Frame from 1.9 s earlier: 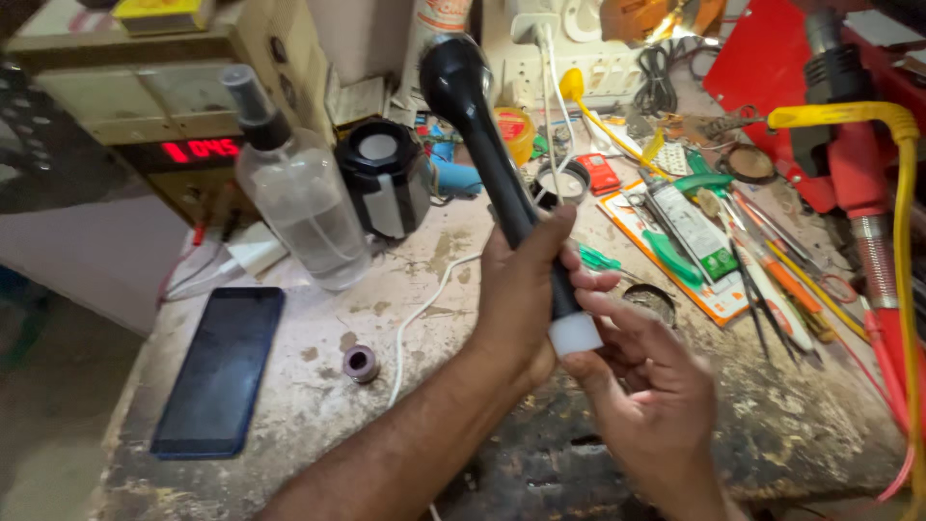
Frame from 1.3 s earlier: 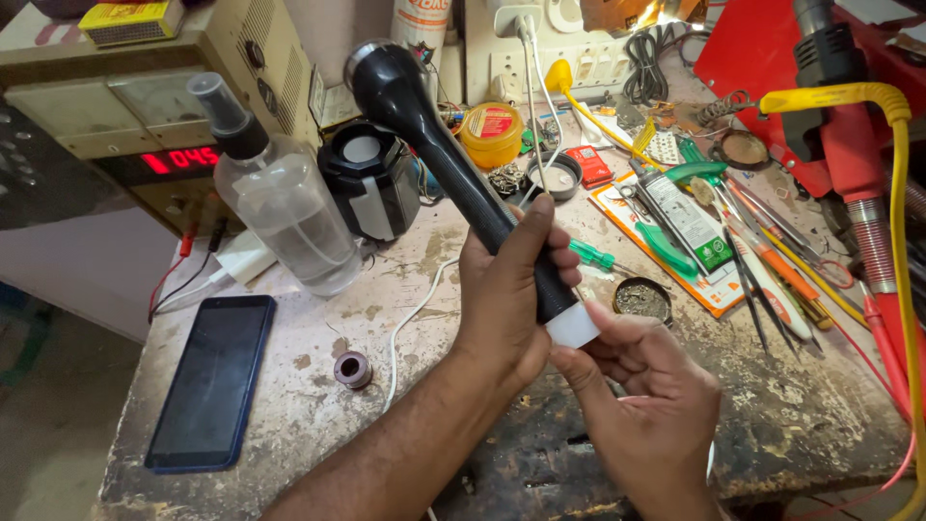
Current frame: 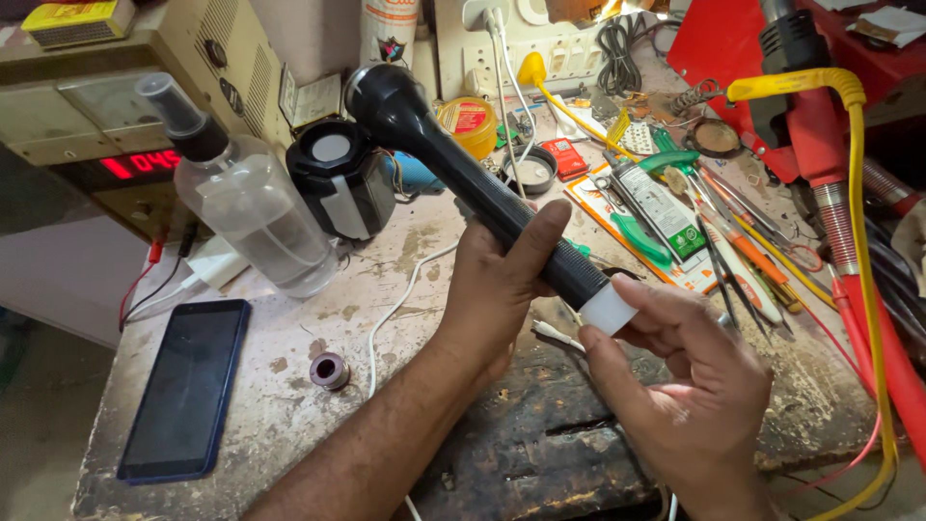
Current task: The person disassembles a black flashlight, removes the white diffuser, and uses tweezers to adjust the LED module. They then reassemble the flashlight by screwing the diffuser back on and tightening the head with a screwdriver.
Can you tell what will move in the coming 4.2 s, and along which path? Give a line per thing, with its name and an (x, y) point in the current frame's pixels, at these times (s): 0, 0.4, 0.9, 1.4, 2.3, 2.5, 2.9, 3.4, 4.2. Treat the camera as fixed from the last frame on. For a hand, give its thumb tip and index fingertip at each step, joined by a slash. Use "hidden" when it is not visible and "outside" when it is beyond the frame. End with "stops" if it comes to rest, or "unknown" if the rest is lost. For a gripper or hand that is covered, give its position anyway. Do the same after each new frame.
black flashlight: (470, 181) (483, 191) (502, 193) (495, 193) (473, 187) (497, 218) (490, 295) (455, 318) (395, 328)
white diffuser cap: (608, 310) (622, 324) (645, 298) (655, 298) (602, 284) (648, 343) (648, 381) (585, 380) hidden
left hand: (553, 210)/(551, 218) (550, 210)/(547, 219) (507, 192)/(543, 216) (545, 256)/(561, 202) (496, 216)/(548, 242) (522, 261)/(569, 291) (530, 338)/(510, 356) (540, 407)/(493, 290) (461, 410)/(458, 269)
right hand: (593, 339)/(622, 286) (610, 345)/(635, 302) (581, 304)/(577, 252) (584, 270)/(581, 227) (550, 262)/(542, 212) (588, 318)/(584, 257) (590, 363)/(564, 320) (577, 325)/(523, 295) (470, 318)/(453, 285)

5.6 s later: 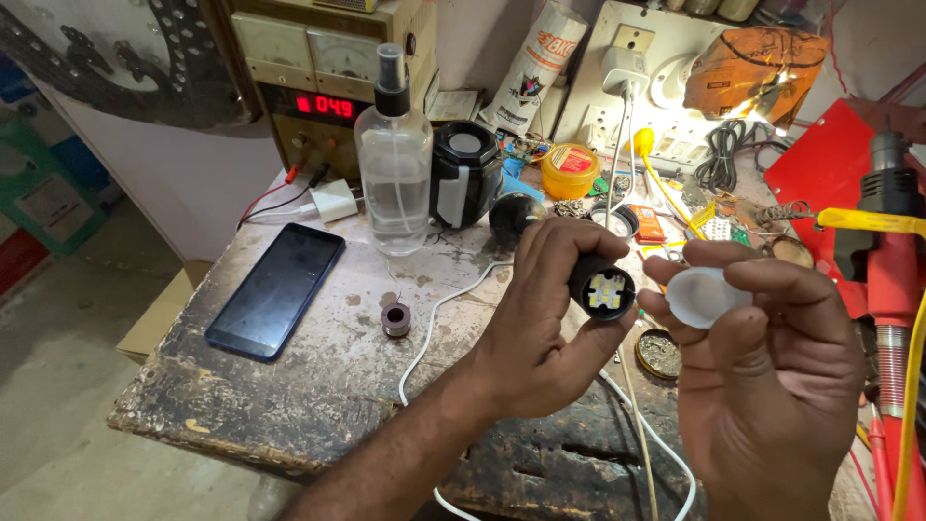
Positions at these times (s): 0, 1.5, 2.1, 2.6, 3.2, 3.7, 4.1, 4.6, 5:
black flashlight: (561, 256) (566, 260) (562, 259) (580, 257) (578, 247) (579, 248) (585, 247) stops
white diffuser cap: (705, 297) (683, 333) (657, 321) (683, 337) (699, 348) (673, 350) stops
black metal tweezers: (787, 382) (787, 382) (787, 382) (787, 382) (787, 382) (799, 361) (809, 341) (830, 336) (796, 330)
left hand: (625, 314)/(612, 256) (610, 336)/(613, 258) (599, 331)/(606, 253) (600, 337)/(609, 253) (597, 320)/(589, 225) (626, 320)/(605, 222) (636, 313)/(620, 226) (635, 280)/(637, 234) (629, 289)/(626, 249)
right hand: (749, 320)/(737, 291) (622, 298)/(619, 264) (610, 281)/(612, 265) (609, 298)/(607, 275) (654, 363)/(679, 337) (751, 379)/(770, 367) (771, 359)/(868, 310) (761, 319)/(807, 317) (682, 289)/(747, 290)

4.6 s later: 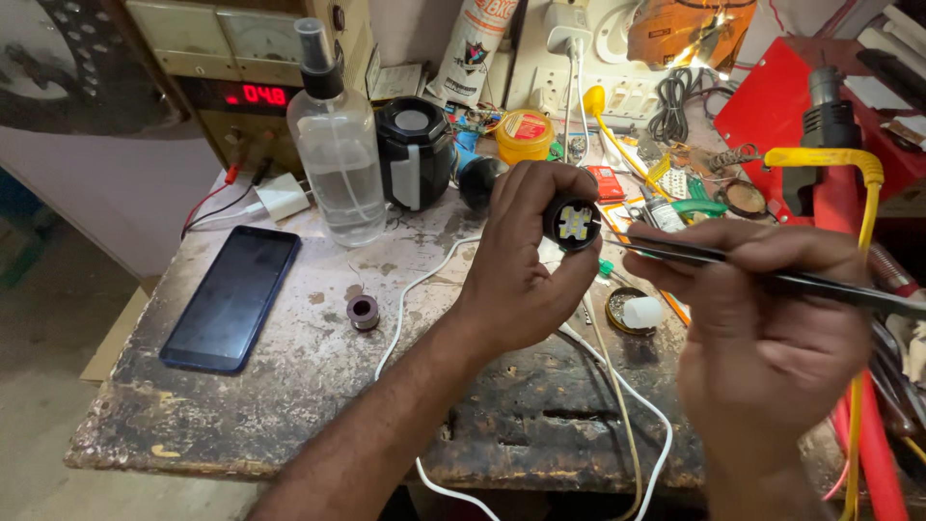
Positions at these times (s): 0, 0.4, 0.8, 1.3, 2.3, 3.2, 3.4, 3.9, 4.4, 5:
black metal tweezers: (774, 275) (743, 271) (733, 249) (725, 241) (659, 297) (724, 337) (735, 334) (723, 318) (719, 274) (808, 259)
left hand: (588, 242)/(584, 195) (583, 252)/(575, 211) (577, 257)/(571, 219) (573, 262)/(576, 211) (578, 268)/(580, 216) (587, 270)/(584, 224) (588, 271)/(590, 221) (590, 263)/(585, 222) (602, 261)/(587, 217) (589, 253)/(581, 214)
right hand: (708, 266)/(752, 258) (632, 246)/(694, 239) (627, 237)/(679, 222) (637, 242)/(682, 220) (616, 283)/(646, 282) (628, 269)/(680, 276) (637, 276)/(692, 274) (614, 262)/(661, 269) (623, 258)/(656, 257) (749, 299)/(804, 289)

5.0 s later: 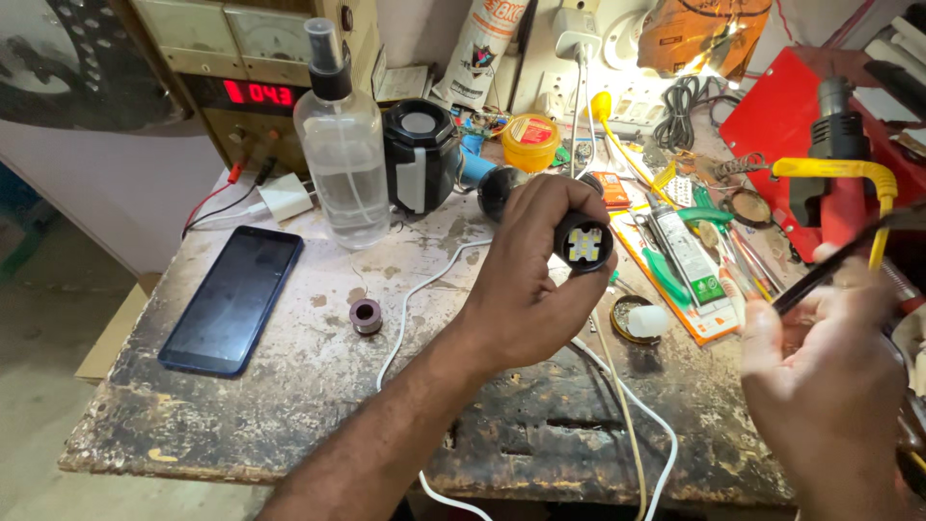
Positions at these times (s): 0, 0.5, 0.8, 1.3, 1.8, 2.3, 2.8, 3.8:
black flashlight: (546, 220) (548, 220) (552, 219) (551, 221) (548, 223) (539, 224) (542, 235) (553, 239)
white diffuser cap: (647, 320) (647, 320) (647, 320) (691, 286) (622, 271) (591, 270) (607, 293) (618, 325)
black metal tweezers: (822, 271) (726, 303) (719, 289) stops
left hand: (601, 264)/(594, 224) (603, 256)/(593, 216) (605, 259)/(595, 219) (606, 273)/(599, 230) (604, 295)/(602, 236) (610, 289)/(606, 234) (599, 305)/(615, 249) (638, 400)/(621, 289)
right hand: (760, 310)/(816, 300) (715, 333)/(741, 306) (638, 348)/(637, 289) (672, 318)/(738, 270) (618, 306)/(666, 268) (599, 314)/(640, 257) (641, 317)/(617, 233) (653, 351)/(603, 241)

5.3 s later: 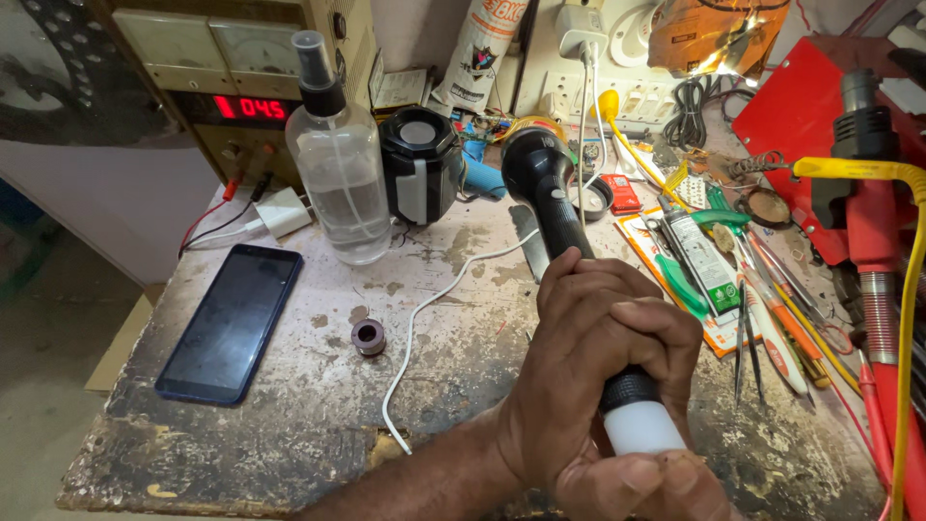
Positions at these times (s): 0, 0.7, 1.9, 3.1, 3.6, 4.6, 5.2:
black flashlight: (574, 260) (583, 265) (577, 254) (591, 260) (581, 254) (567, 227) (542, 207)
white diffuser cap: (644, 433) (673, 414) (728, 321) (721, 350) (722, 336) (721, 310) (658, 281)
left hand: (656, 449)/(641, 374) (664, 463)/(656, 364) (649, 311)/(669, 225) (665, 313)/(675, 298) (647, 295)/(657, 282) (683, 267)/(637, 250) (647, 234)/(592, 220)
right hand: (655, 454)/(640, 303) (652, 452)/(652, 295) (772, 340)/(706, 289) (765, 280)/(702, 307) (709, 349)/(718, 297) (734, 345)/(724, 275) (715, 290)/(666, 252)

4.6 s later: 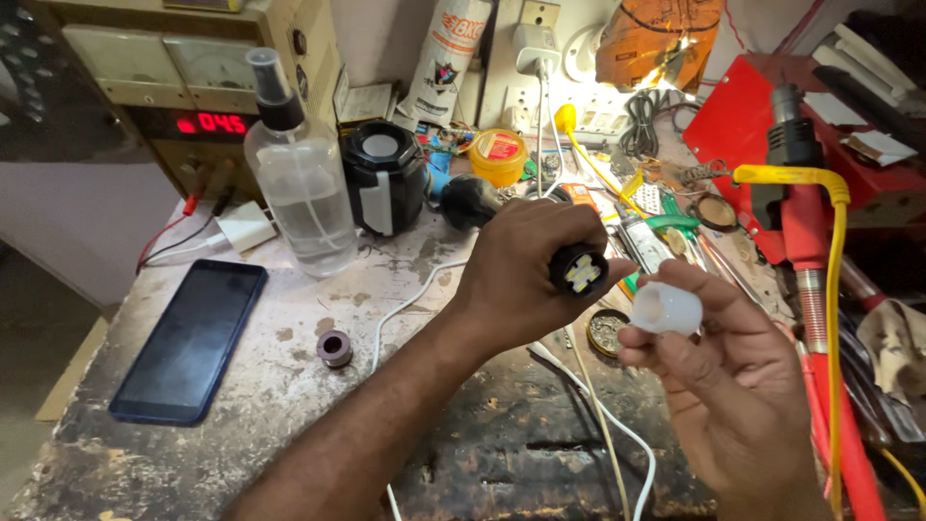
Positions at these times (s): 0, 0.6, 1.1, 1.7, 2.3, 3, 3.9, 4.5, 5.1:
black flashlight: (524, 236) (498, 217) (495, 214) (491, 214) (494, 215) (503, 213) (511, 227) (509, 225) (504, 222)
white diffuser cap: (667, 310) (609, 285) (600, 283) (615, 281) (621, 280) (621, 286) (614, 290) (616, 291) (621, 291)
left hand: (630, 270)/(587, 255) (595, 241)/(545, 229) (588, 242)/(543, 225) (582, 232)/(541, 226) (589, 241)/(541, 228) (587, 242)/(562, 213) (584, 268)/(585, 237) (597, 262)/(576, 238) (608, 251)/(574, 234)
right hand: (679, 341)/(669, 277) (659, 290)/(617, 257) (623, 311)/(606, 250) (642, 302)/(618, 243) (660, 297)/(615, 252) (644, 316)/(654, 247) (609, 325)/(636, 276) (620, 330)/(642, 275) (632, 327)/(644, 277)

